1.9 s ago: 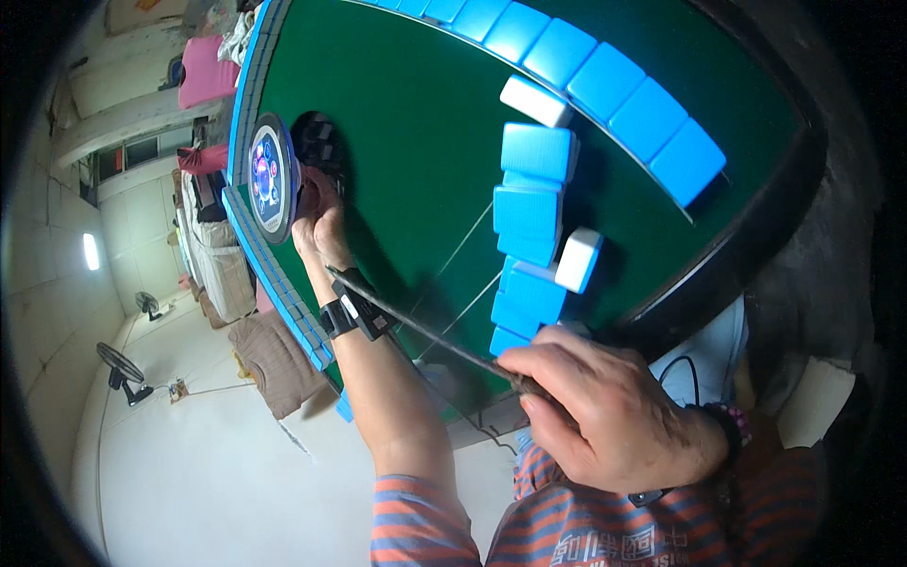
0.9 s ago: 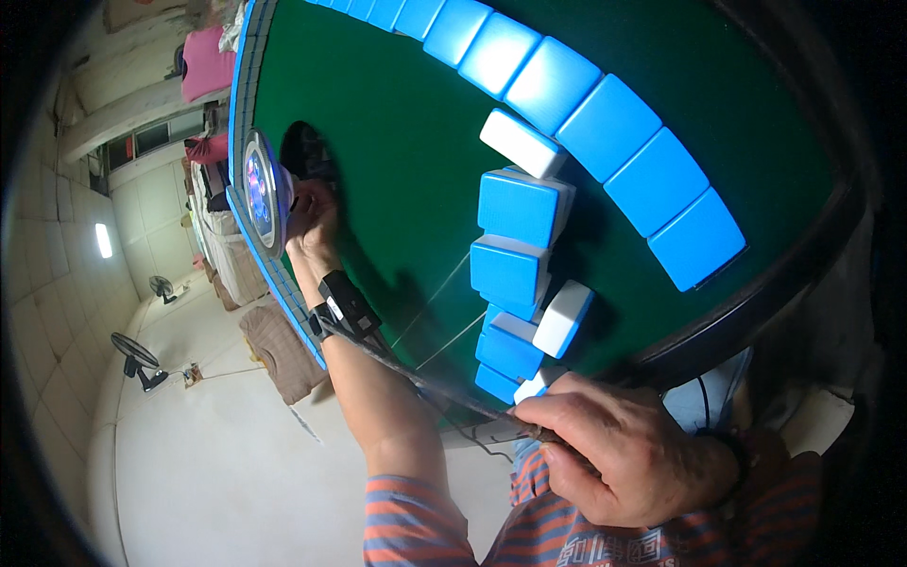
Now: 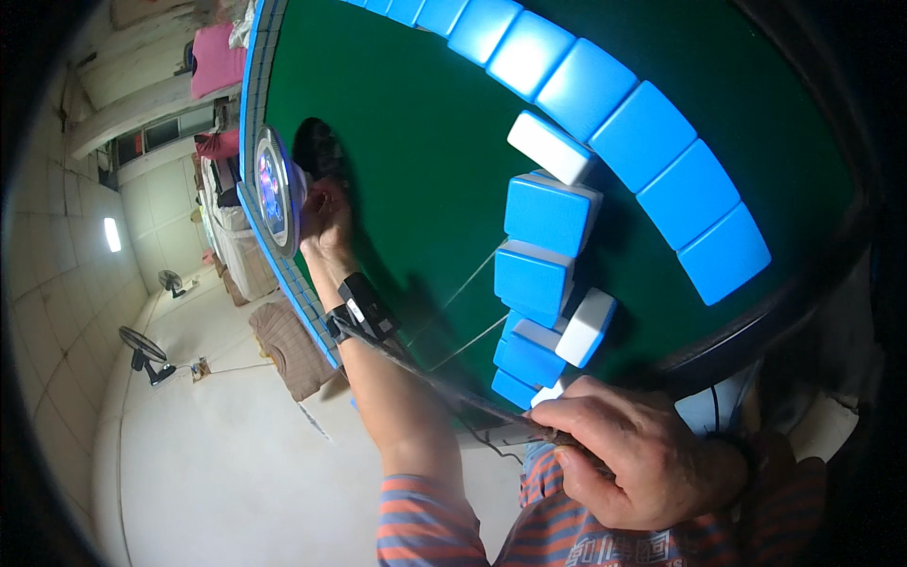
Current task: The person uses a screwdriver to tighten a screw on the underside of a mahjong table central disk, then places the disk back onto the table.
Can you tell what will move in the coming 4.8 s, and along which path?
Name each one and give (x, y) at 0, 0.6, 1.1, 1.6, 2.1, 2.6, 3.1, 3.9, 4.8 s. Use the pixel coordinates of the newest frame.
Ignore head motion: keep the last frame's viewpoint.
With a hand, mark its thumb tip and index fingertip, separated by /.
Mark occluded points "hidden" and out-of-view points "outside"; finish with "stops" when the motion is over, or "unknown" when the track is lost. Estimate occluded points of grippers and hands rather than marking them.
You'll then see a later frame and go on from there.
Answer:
wooden-handled screwdriver: (539, 430) (532, 427) (536, 423) (539, 425) (533, 430) (530, 431) (536, 421) (532, 426) (499, 424)
round mahjong table control disk: (276, 191) (282, 190) (288, 188) (291, 187) (290, 187) (289, 188) (297, 180) (308, 160) (299, 162)
left hand: (308, 186)/(304, 187) (308, 183)/(309, 177) (314, 178)/(312, 180) (325, 176)/(319, 178) (322, 175)/(319, 174) (308, 171)/(313, 161) (315, 162)/(317, 165) (323, 146)/(329, 143) (316, 149)/(321, 144)
right hand: (563, 450)/(544, 412) (561, 451)/(540, 415) (567, 448)/(546, 412) (568, 455)/(549, 417) (563, 459)/(544, 422) (561, 459)/(542, 422) (564, 457)/(549, 418) (544, 454)/(528, 421) (504, 438)/(490, 406)

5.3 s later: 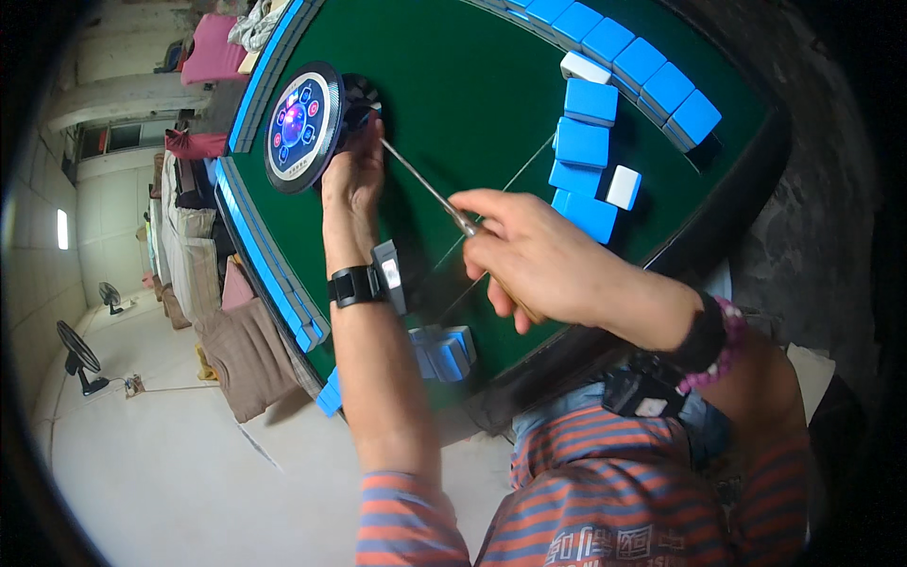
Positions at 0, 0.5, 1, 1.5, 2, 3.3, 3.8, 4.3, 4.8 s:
wooden-handled screwdriver: (465, 225) (398, 191) (398, 188) (396, 187) (391, 183) (393, 185) (394, 184) (393, 181) (391, 178)
left hand: (354, 125)/(346, 112) (320, 178)/(326, 152) (279, 162)/(324, 134) unknown
right hand: (477, 251)/(451, 213) (401, 207)/(404, 204) (403, 201)/(400, 194) (402, 201)/(400, 197) (393, 194)/(397, 191) (400, 202)/(417, 192) (400, 179)/(421, 186) (395, 196)/(407, 194) (382, 184)/(406, 203)

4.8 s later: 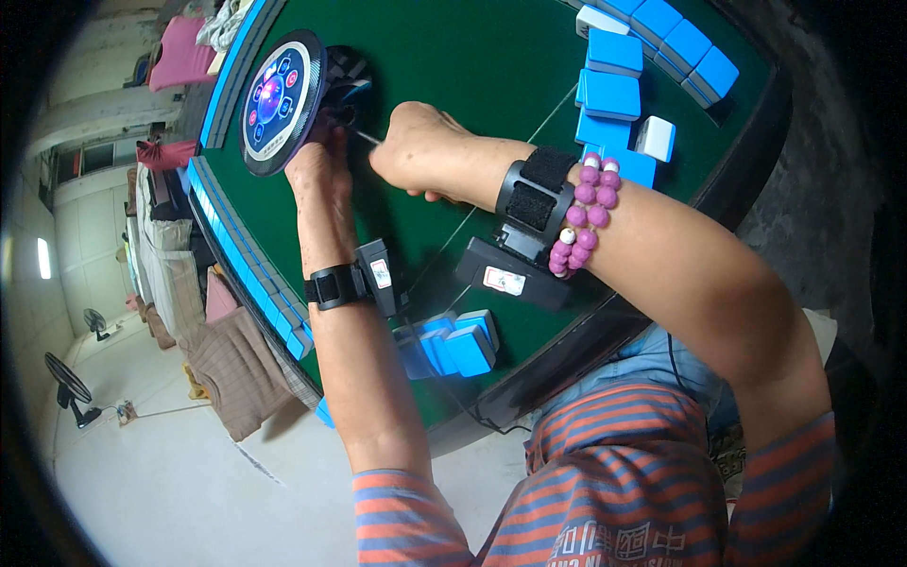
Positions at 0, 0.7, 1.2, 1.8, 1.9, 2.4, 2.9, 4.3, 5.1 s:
wooden-handled screwdriver: (387, 146) (403, 141) (402, 147) (440, 163) (461, 174) (646, 329) (645, 365) (323, 64) (323, 50)
small metal screw: hidden hidden hidden hidden hidden (397, 223) (419, 195) (428, 198) (428, 198)
left hand: (321, 115)/(309, 106) (327, 125)/(321, 113) (308, 108)/(313, 97) (313, 119)/(319, 108) (317, 121)/(319, 111) (379, 194)/(378, 193) (408, 202)/(396, 195) (242, 149)/(268, 124) unknown
right hand: (378, 154)/(405, 173) (383, 131)/(396, 146) (376, 135)/(393, 147) (407, 146)/(432, 158) (429, 150)/(456, 170) (643, 333)/(645, 342) (641, 369)/(643, 374) (336, 33)/(336, 27) (356, 51)/(359, 49)

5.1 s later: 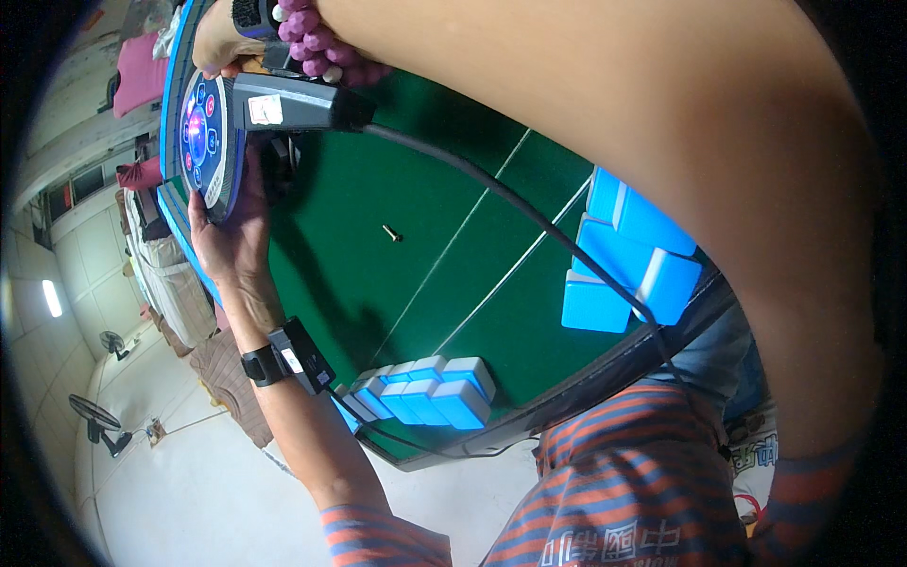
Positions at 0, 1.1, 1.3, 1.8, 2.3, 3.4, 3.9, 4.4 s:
wooden-handled screwdriver: (238, 61) (239, 74) (240, 74) (246, 81) (277, 20) (739, 389) (727, 293) outside
right hand: (278, 51)/(284, 46) (257, 58)/(272, 55) (261, 60)/(276, 58) (242, 65)/(261, 65) (220, 69)/(254, 84) (750, 371)/(724, 399) (724, 373)/(729, 387) outside

